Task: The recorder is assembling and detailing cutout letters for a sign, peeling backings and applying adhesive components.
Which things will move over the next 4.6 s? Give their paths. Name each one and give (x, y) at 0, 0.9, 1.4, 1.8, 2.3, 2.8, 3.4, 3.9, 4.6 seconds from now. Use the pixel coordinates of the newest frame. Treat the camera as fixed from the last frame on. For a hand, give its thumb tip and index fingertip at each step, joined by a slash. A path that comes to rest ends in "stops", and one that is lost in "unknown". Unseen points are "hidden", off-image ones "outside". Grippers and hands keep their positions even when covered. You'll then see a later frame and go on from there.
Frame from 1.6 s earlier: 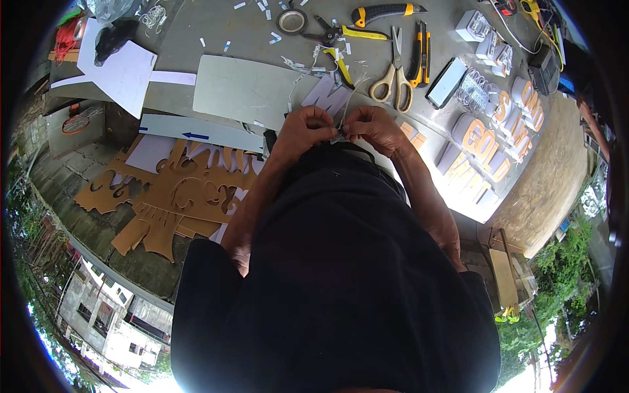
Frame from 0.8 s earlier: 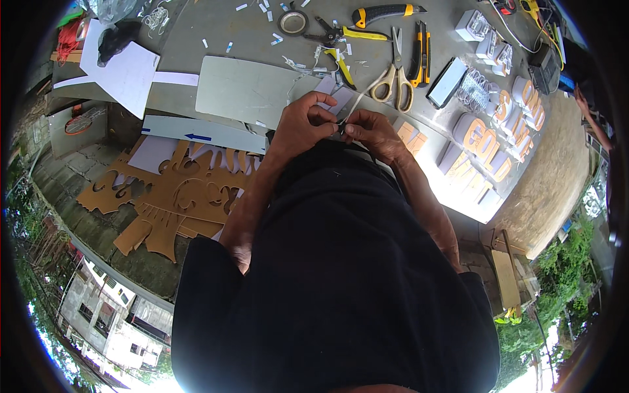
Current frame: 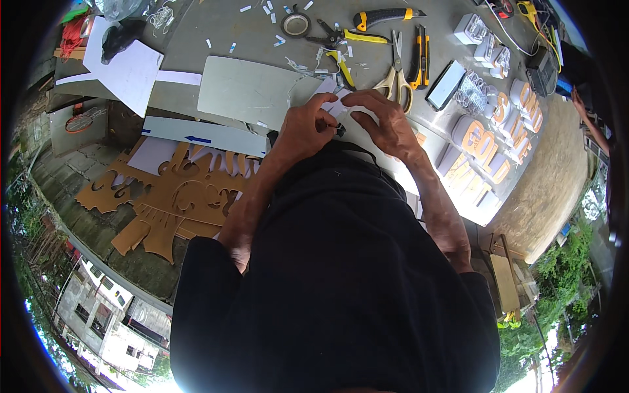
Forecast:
right hand: (354, 113)/(349, 104) (348, 125)/(343, 122) (351, 125)/(346, 121) (351, 120)/(346, 121) (348, 121)/(348, 125) (351, 134)/(347, 131) (354, 128)/(346, 121) (351, 132)/(344, 121) (349, 134)/(347, 123)

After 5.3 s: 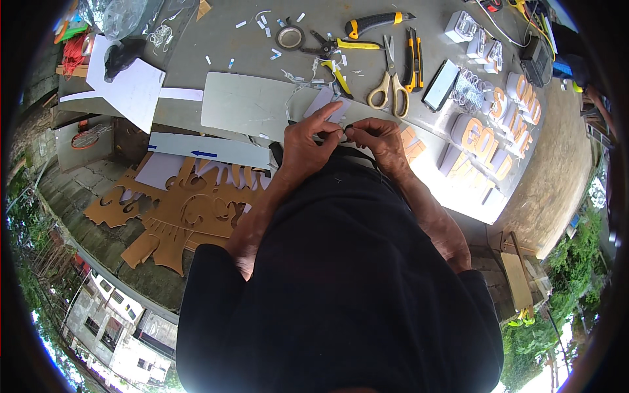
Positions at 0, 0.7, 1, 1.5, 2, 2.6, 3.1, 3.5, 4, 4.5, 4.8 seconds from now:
left hand: (340, 132)/(339, 104) (344, 131)/(345, 105) (343, 127)/(338, 104) (342, 131)/(338, 104) (337, 131)/(343, 107) (340, 135)/(347, 110) (339, 138)/(344, 117) (338, 139)/(342, 121) (338, 140)/(341, 122) (340, 140)/(339, 117) (339, 139)/(342, 114)
right hand: (349, 133)/(348, 132) (352, 137)/(356, 135) (353, 134)/(358, 127) (356, 135)/(353, 127) (351, 134)/(348, 130) (352, 138)/(353, 134) (351, 145)/(349, 137) (351, 147)/(348, 136) (353, 148)/(348, 136) (350, 144)/(349, 138) (350, 143)/(351, 141)

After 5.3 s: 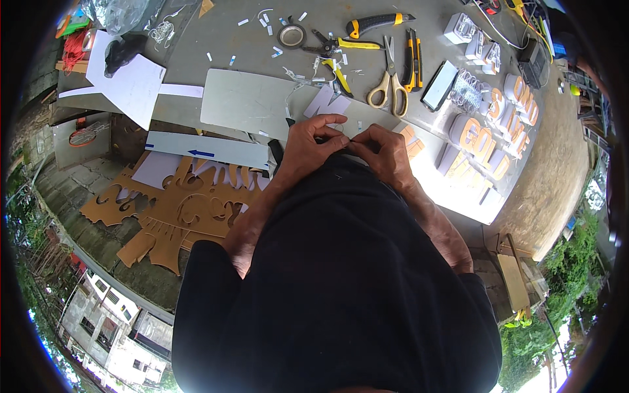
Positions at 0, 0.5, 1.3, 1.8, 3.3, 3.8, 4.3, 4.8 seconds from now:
left hand: (346, 141)/(345, 120) (342, 136)/(338, 116) (341, 140)/(335, 114) (339, 140)/(335, 118) (337, 144)/(337, 131) (339, 143)/(340, 121) (343, 150)/(350, 129) (341, 146)/(344, 128)

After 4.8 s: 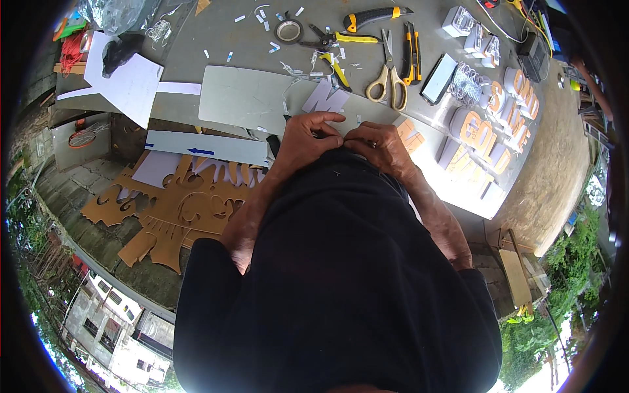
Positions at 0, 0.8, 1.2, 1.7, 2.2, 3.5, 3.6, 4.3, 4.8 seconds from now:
white LED strip with thin wires: (343, 140) (343, 134) (334, 121) (301, 111) (318, 119) (311, 119) (309, 120) (294, 104) (324, 86)
left hand: (340, 140)/(343, 122) (339, 133)/(342, 119) (332, 120)/(337, 111) (310, 114)/(310, 98) (317, 126)/(320, 109) (307, 118)/(304, 97) (305, 123)/(306, 99) (283, 108)/(287, 100) (308, 113)/(320, 90)
right hand: (350, 145)/(349, 137) (350, 135)/(350, 130) (383, 112)/(381, 106) outside outside (350, 136)/(352, 127) (345, 135)/(349, 127) (341, 121)/(345, 118) (339, 99)/(351, 93)

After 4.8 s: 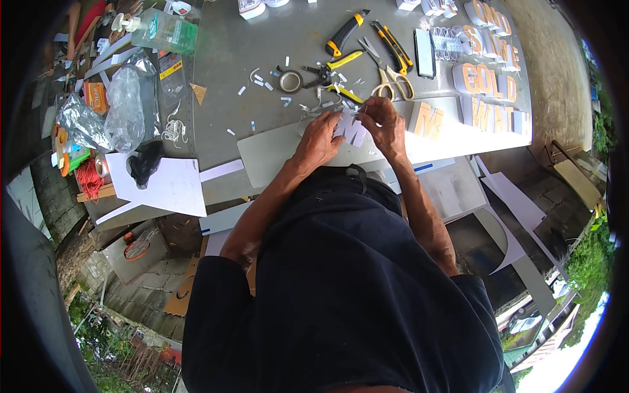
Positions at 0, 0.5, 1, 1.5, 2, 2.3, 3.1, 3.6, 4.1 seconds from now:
white LED strip with thin wires: (343, 111) (340, 112) (342, 112) (343, 121) (342, 123) (340, 122) (356, 113) (359, 106) (342, 124)
left hand: (342, 140)/(342, 116) (342, 141)/(334, 117) (345, 127)/(341, 118) (344, 127)/(345, 125) (343, 129)/(346, 129) (342, 127)/(343, 127) (357, 119)/(354, 118) (348, 134)/(350, 111) (344, 135)/(345, 116)
right hand: (361, 116)/(368, 106) (360, 112)/(361, 98) (351, 116)/(351, 102) (344, 115)/(343, 118) (344, 116)/(343, 121) (359, 104)/(359, 101) (362, 120)/(362, 121) (373, 118)/(370, 123) (357, 132)/(354, 138)

